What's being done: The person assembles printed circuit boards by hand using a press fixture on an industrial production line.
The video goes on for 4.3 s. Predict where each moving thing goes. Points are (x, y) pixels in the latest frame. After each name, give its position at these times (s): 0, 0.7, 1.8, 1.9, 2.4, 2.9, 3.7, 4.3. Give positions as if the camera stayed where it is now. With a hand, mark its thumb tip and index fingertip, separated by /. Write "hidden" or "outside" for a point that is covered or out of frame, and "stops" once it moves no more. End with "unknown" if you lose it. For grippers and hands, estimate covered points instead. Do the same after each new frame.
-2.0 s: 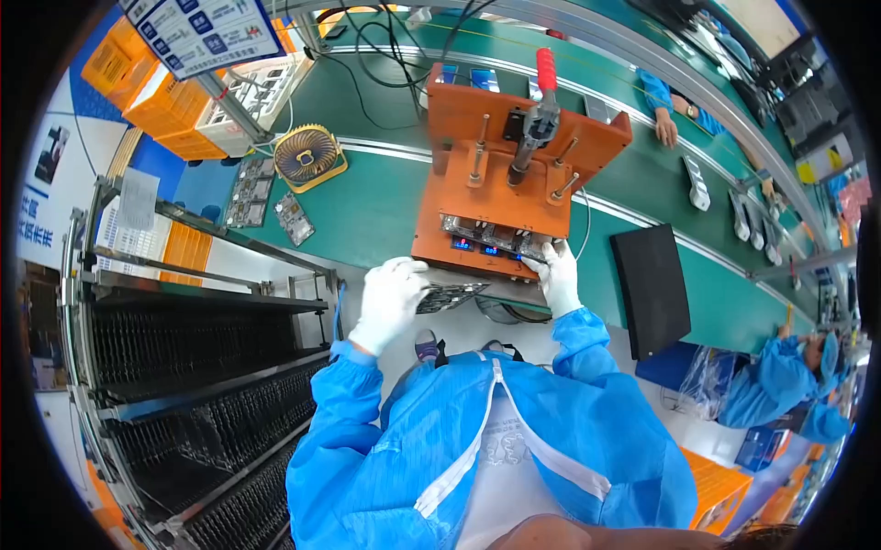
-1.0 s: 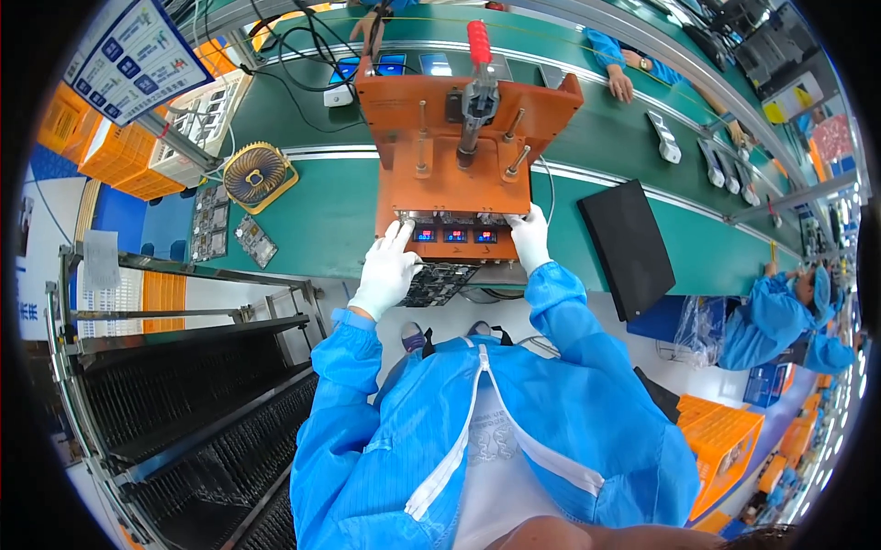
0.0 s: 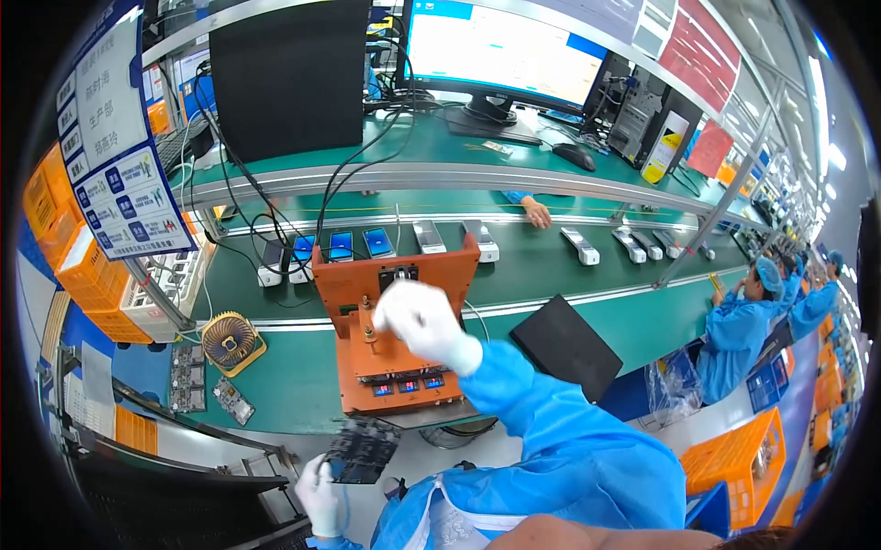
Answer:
red-handled toggle clamp lever: (401, 291) (407, 327) stops
circuit board panel: (362, 450) (331, 421) (374, 423) (373, 424) (388, 453) (389, 425) (395, 424) (376, 424)
left hand: (328, 464)/(327, 457) (295, 457)/(299, 438) (343, 434)/(340, 428) (345, 437)/(342, 430) (341, 433)/(345, 430) (337, 428)/(334, 417) (346, 429)/(346, 425) (352, 416)/(351, 412)
right hand: (386, 303)/(386, 315) (384, 427)/(361, 413) (402, 421)/(390, 413) (398, 422)/(386, 413) (416, 471)/(387, 455) (438, 431)/(420, 418) (397, 405)/(386, 399) (400, 422)/(388, 410)

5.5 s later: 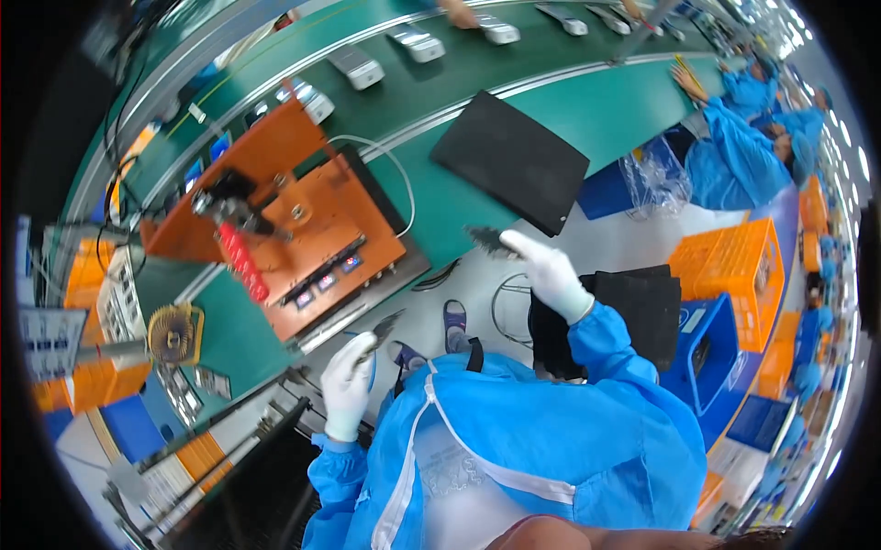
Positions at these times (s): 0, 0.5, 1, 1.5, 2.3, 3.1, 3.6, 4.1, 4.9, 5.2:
circuit board panel: (487, 241) (529, 149) (527, 157) (527, 157) hidden hidden hidden hidden hidden hidden
circuit board panel: hidden hidden hidden hidden hidden hidden hidden outside (385, 298) (475, 205)
single circuit board: (384, 330) (489, 123) (478, 134) (478, 134) hidden hidden hidden hidden hidden hidden
black foam sheet: (613, 319) (613, 319) (613, 319) (614, 306) (512, 163) (500, 167) stops
left hand: (366, 359)/(367, 342) (476, 146)/(496, 135) (476, 224)/(479, 199) (460, 295)/(462, 276) (417, 344)/(413, 331) (352, 407)/(331, 405) outside outside (297, 364)/(261, 340) (307, 308)/(246, 272)
right hand: (524, 260)/(506, 239) (540, 176)/(537, 150) (579, 277)/(616, 248) (634, 281)/(649, 256) (562, 227)/(545, 215) (485, 251)/(468, 244) (397, 310)/(383, 312) (391, 342)/(376, 346) (453, 283)/(438, 273) (522, 233)/(516, 223)

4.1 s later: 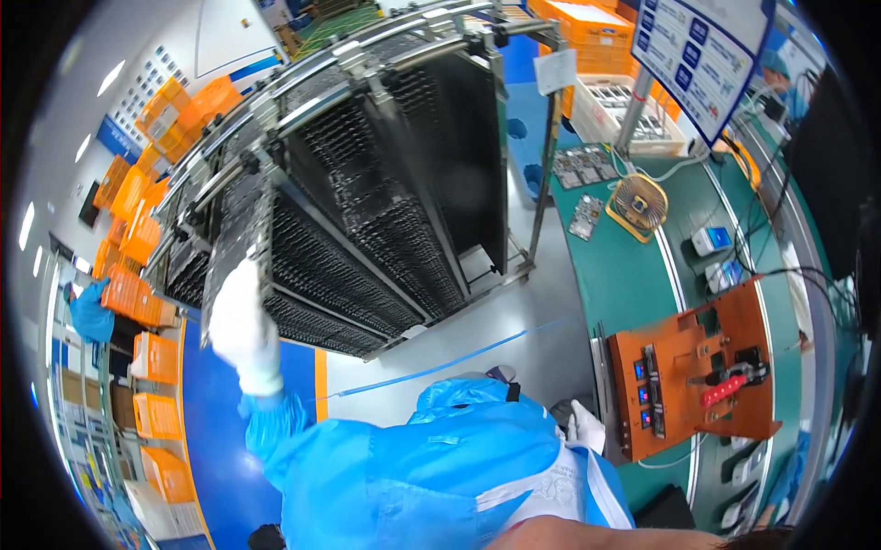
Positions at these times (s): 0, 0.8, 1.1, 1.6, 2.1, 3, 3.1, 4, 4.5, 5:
red-handled toggle clamp lever: (724, 390) (724, 390) (726, 390) (726, 390) (725, 391) (808, 342) (797, 346) stops
circuit board panel: hidden hidden hidden hidden hidden (686, 400) (686, 400) (654, 383) (645, 386) (598, 338)
circuit board panel: (241, 247) (635, 449) (646, 518) (654, 514) (659, 512) (657, 511) (652, 511) (631, 529) (652, 494) (653, 409)
left hand: (249, 292)/(257, 254) (640, 379)/(660, 346) (675, 412)/(722, 388) (703, 399)/(728, 400) (709, 395)/(729, 399) (806, 358)/(804, 336) (798, 357)/(796, 334) (661, 349)/(661, 344) (642, 346)/(644, 347) (585, 296)/(584, 297)
right hand: (575, 419)/(578, 406) (614, 497)/(621, 485) (609, 543)/(615, 540) (619, 532)/(640, 544) (627, 531)/(649, 540) (627, 537)/(648, 542) (622, 538)/(642, 543) outside (613, 531)/(624, 530) (646, 452)/(654, 452)

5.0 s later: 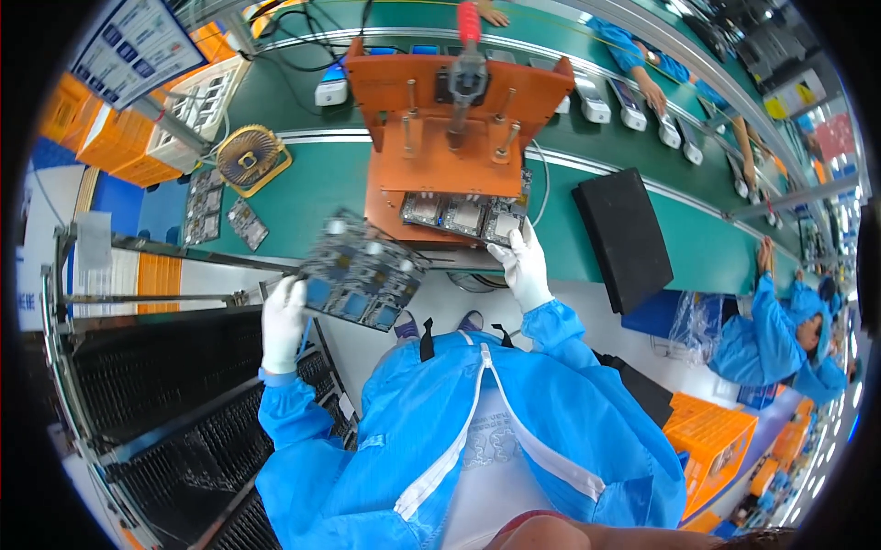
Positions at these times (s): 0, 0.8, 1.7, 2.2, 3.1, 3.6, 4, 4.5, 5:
red-handled toggle clamp lever: (469, 22) (469, 22) (469, 22) (469, 22) (444, 72) (462, 149) stops
circuit board panel: (359, 271) (428, 280) (425, 268) (424, 270) (389, 295) (334, 267) (400, 260) (422, 264) (418, 268)
circuit board panel: (465, 216) (446, 206) (445, 203) (441, 203) (441, 216) hidden hidden hidden hidden
left hand: (305, 285)/(309, 281) (406, 273)/(401, 268) (406, 254)/(402, 251) (406, 255)/(401, 251) (352, 305)/(355, 296) (321, 334)/(292, 313) (342, 279)/(322, 247) (363, 260)/(363, 254) (299, 301)/(294, 298)
right hand: (517, 231)/(522, 215) (503, 204)/(502, 191) (494, 201)/(501, 189) (494, 200)/(502, 190) (437, 82)/(423, 59) (379, 315)/(350, 277) (436, 277)/(418, 257) (450, 283)/(437, 265) (449, 283)/(434, 263)

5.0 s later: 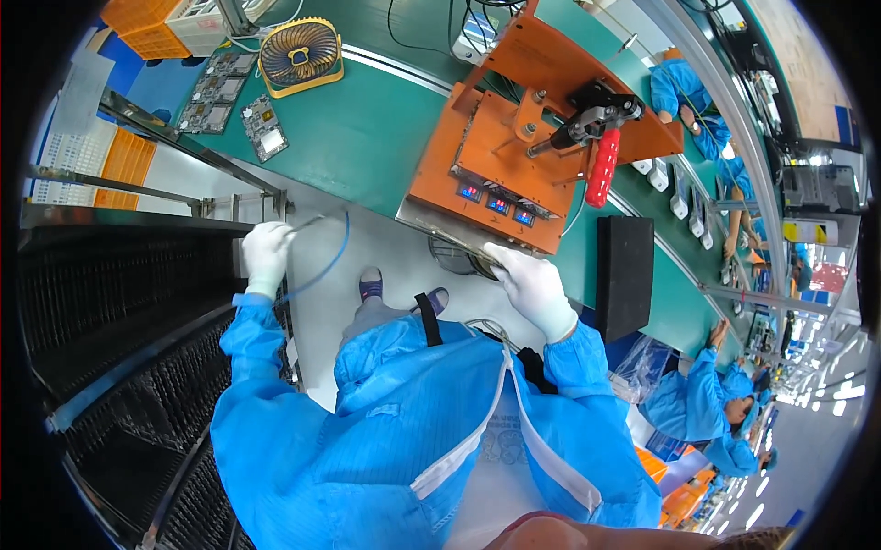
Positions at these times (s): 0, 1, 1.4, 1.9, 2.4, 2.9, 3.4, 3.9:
circuit board panel: (454, 242) (425, 233) (420, 265) (450, 287) (482, 252) (475, 258) (443, 226) (422, 237)
thin circuit board edge strip: (308, 224) (401, 127) stops
thin circuit board edge strip: hidden hidden hidden (344, 213) (386, 115) stops
left hand: (300, 234)/(296, 228) (378, 183)/(377, 175) (378, 217)/(389, 213) (348, 210)/(348, 202) (365, 169)/(352, 143) (423, 231)/(449, 223) (422, 215)/(425, 205) (401, 238)/(411, 226)
right hand: (497, 273)/(491, 248) (459, 255)/(448, 231) (430, 296)/(422, 266) (490, 314)/(479, 287) (513, 282)/(520, 252) (494, 230)/(488, 203) (475, 244)/(466, 220) (454, 270)/(444, 234)

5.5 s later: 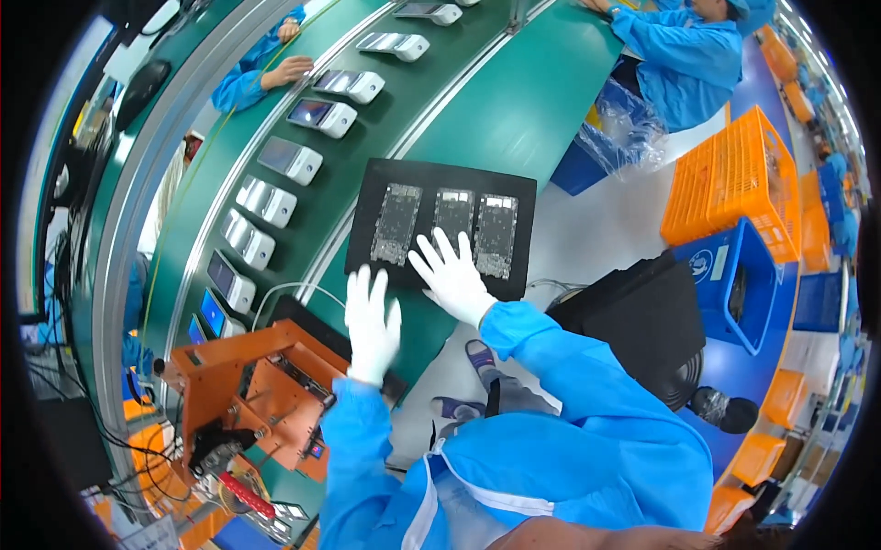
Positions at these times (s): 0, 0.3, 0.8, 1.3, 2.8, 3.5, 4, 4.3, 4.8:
circuit board panel: (453, 220) (485, 178) (552, 89) stops
circuit board panel: hidden hidden hidden hidden hidden outside outside outside (360, 511)
single circuit board: (395, 224) (431, 172) (512, 73) stops
single circuit board: (496, 235) (525, 199) (581, 107) (586, 112) stops
black foam sheet: (442, 228) (471, 185) (537, 92) (564, 106) stops
black foam sheet: (633, 323) (633, 323) (633, 323) (633, 323) (424, 308) (411, 299) (403, 293) (392, 298) (421, 309)
left hand: (393, 302)/(383, 271) (395, 395)/(381, 370) (412, 436)/(396, 413) (416, 429)/(401, 405) (402, 505)/(385, 502) outside outside outside (343, 543)/(346, 533)
right hand: (429, 299)/(414, 256) (452, 243)/(448, 201) (532, 120)/(528, 88) (538, 302)/(544, 258) (414, 311)/(405, 279) (394, 300)/(376, 283) (410, 304)/(394, 282) (405, 316)/(384, 298) (415, 403)/(392, 375)

